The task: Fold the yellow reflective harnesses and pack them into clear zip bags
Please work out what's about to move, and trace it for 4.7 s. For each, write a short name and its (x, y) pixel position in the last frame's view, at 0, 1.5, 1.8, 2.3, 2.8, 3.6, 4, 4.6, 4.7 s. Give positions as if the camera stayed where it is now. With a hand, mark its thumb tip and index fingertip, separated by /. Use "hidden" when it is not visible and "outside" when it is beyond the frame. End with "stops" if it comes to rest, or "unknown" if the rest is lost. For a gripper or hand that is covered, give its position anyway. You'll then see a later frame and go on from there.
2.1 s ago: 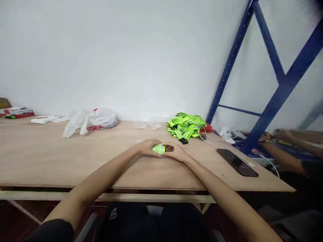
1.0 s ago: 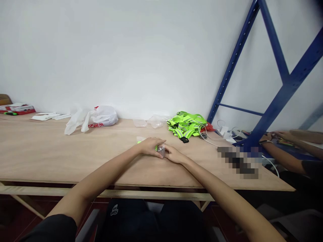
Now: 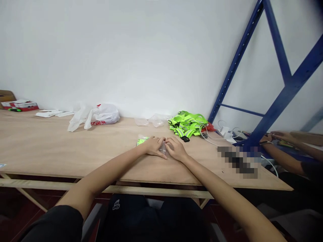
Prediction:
folded yellow reflective harness: (143, 143) (149, 151) (158, 144) (159, 140) (162, 141) stops
clear zip bag: (154, 147) (151, 152) (159, 140) (160, 136) (162, 138) stops
left hand: (168, 159)/(166, 143) (161, 144)/(154, 144) (164, 131)/(163, 131) (164, 129)/(163, 124) (165, 131)/(164, 133) (163, 128)/(163, 135) (161, 126)/(159, 134) (159, 123)/(161, 125) (159, 123)/(161, 125)
right hand: (166, 144)/(163, 144) (164, 151)/(157, 150) (170, 134)/(171, 126) (163, 131)/(161, 130) (166, 133)/(165, 132) (176, 126)/(173, 127) (177, 126)/(174, 127) stops

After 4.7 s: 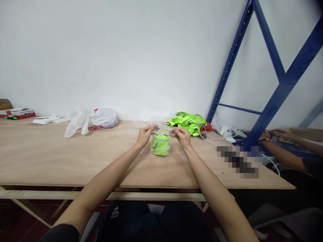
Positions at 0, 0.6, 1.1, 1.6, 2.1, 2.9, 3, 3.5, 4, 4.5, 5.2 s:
folded yellow reflective harness: (161, 145) (161, 145) (161, 145) (161, 145) (161, 145) (162, 146) (162, 146) (163, 147) (163, 146) (156, 140) (154, 140)
left hand: (156, 125)/(159, 127) (157, 126)/(156, 127) (157, 125)/(156, 128) (158, 128)/(155, 130) (158, 128)/(157, 128) (164, 133)/(164, 133) (165, 134)/(165, 133) (169, 141)/(170, 133) (169, 142)/(171, 135) (159, 143)/(160, 138) (157, 144)/(159, 138)
right hand: (174, 128)/(173, 131) (173, 128)/(172, 130) (171, 130)/(169, 130) (171, 130)/(170, 131) (171, 130)/(170, 130) (170, 131)/(169, 130) (169, 131)/(168, 131) (168, 132)/(168, 131) (168, 133)/(167, 132) (162, 137)/(162, 138) (161, 140)/(159, 141)

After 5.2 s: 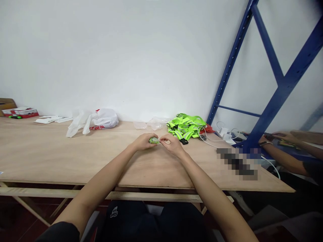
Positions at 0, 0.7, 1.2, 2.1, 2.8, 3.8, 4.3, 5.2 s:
folded yellow reflective harness: (154, 141) (153, 141) (153, 141) (153, 143) (155, 142) (142, 146) (125, 127) (126, 124)
clear zip bag: (156, 141) (155, 142) (155, 142) (154, 143) (155, 142) (143, 146) (126, 128) (126, 124)
left hand: (157, 144)/(159, 139) (156, 145)/(158, 140) (156, 146)/(158, 142) (157, 147)/(157, 144) (147, 143)/(149, 140) (137, 149)/(141, 144) (125, 133)/(124, 133) (136, 135)/(138, 135)
right hand: (161, 141)/(159, 142) (159, 141)/(157, 143) (158, 142)/(156, 145) (156, 143)/(154, 146) (165, 136)/(165, 136) (160, 144)/(160, 149) (160, 145)/(160, 150) (174, 143)/(176, 142)

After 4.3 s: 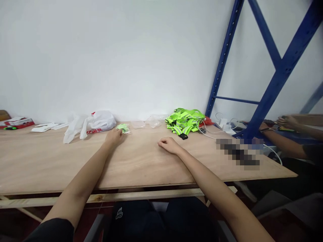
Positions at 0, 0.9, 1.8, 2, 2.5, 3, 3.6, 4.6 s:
yellow reflective harness with black buckles: hidden (180, 129) (164, 137) (160, 135) (148, 139) (149, 140) (153, 138) (156, 139)
left hand: (123, 134)/(122, 135) (134, 136)/(136, 135) (150, 152)/(156, 142) (143, 147)/(147, 145) (129, 141)/(126, 142) (145, 140)/(144, 137) (147, 139)/(149, 138) (140, 142)/(143, 140)
right hand: (159, 143)/(160, 148) (173, 140)/(175, 139) (135, 168)/(132, 166) (149, 154)/(145, 153) (176, 137)/(176, 140) (172, 141)/(173, 144) (174, 139)/(178, 140) (178, 139)/(181, 136)

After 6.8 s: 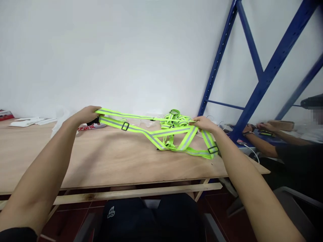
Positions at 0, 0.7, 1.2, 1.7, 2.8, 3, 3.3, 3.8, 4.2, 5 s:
yellow reflective harness with black buckles: (159, 136) (157, 127) (151, 148) (145, 151) (145, 150) (145, 151) (148, 153) (148, 150) (150, 152) (151, 155)
left hand: (98, 115)/(103, 115) (99, 110)/(99, 108) (94, 126)/(90, 125) (112, 126)/(111, 126) (131, 170)/(130, 156) (134, 152)/(131, 151) (147, 152)/(143, 150) (139, 136)/(141, 135) (124, 134)/(129, 131) (132, 137)/(132, 136)
right hand: (191, 122)/(191, 124) (190, 117)/(186, 117) (166, 159)/(159, 150) (156, 163)/(152, 153) (194, 149)/(197, 154) (185, 139)/(187, 141) (178, 143)/(176, 141) (184, 142)/(185, 142) (187, 138)/(186, 140) (164, 133)/(164, 131)

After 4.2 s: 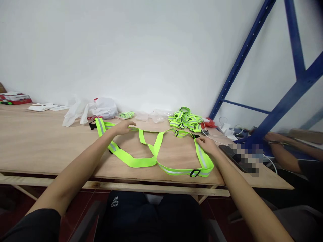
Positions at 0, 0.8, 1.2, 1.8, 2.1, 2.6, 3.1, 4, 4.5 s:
yellow reflective harness with black buckles: (156, 149) (157, 152) (159, 151) (155, 158) (157, 155) (154, 157) (151, 142) (148, 113) (150, 110)
left hand: (132, 128)/(137, 126) (140, 133)/(140, 131) (157, 155)/(160, 151) (155, 190)/(160, 175) (163, 192)/(169, 181) (158, 198)/(163, 198) (133, 160)/(135, 165) (109, 103)/(115, 90) (94, 85)/(104, 71)
right hand: (197, 139)/(196, 141) (173, 131)/(172, 129) (175, 131)/(171, 129) (158, 143)/(152, 143) (122, 144)/(113, 145) (125, 140)/(124, 141) (156, 115)/(161, 119) (198, 97)/(199, 97) (216, 87)/(216, 83)

